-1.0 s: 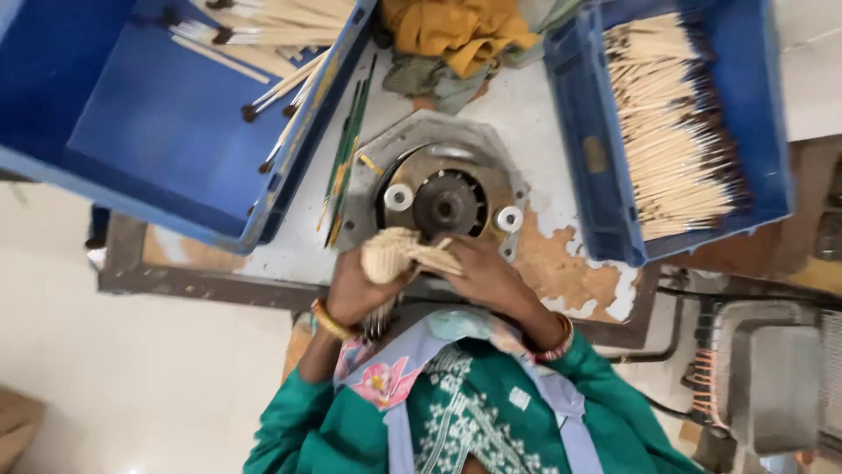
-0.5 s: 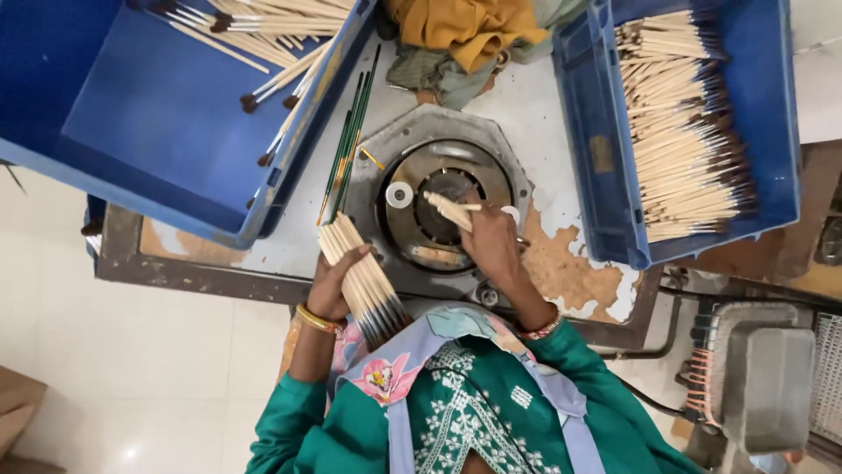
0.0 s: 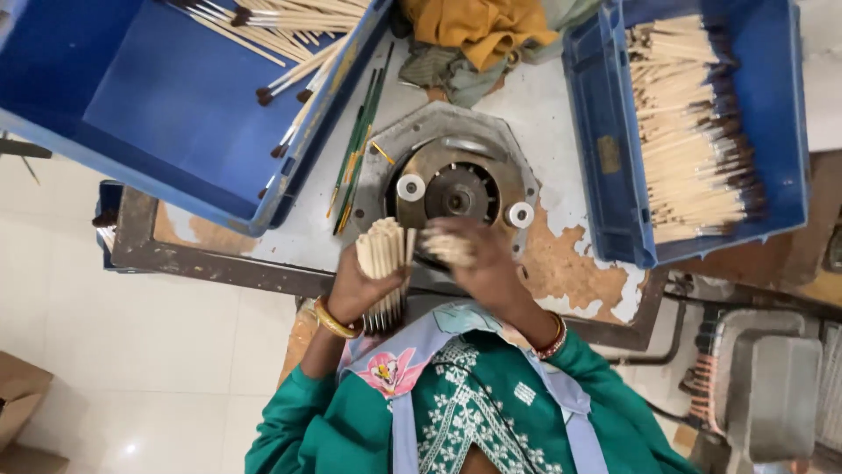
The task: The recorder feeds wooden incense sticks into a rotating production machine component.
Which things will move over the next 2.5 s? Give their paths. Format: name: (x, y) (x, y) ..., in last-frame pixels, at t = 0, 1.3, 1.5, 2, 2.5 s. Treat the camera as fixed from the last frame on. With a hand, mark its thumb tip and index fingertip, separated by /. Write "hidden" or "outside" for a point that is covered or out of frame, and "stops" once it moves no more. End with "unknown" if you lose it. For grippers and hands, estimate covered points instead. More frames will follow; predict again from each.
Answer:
small bunch of wooden-handled brushes: (449, 246) (467, 237) (466, 209) (456, 204) (510, 223)
left hand: (405, 270)/(396, 238) (408, 265)/(401, 233) (393, 247)/(391, 229) (388, 255)/(380, 239) (404, 263)/(400, 243)
right hand: (448, 246)/(445, 229) (461, 243)/(465, 220) (480, 224)/(481, 192) (464, 218)/(469, 196) (476, 235)/(473, 218)

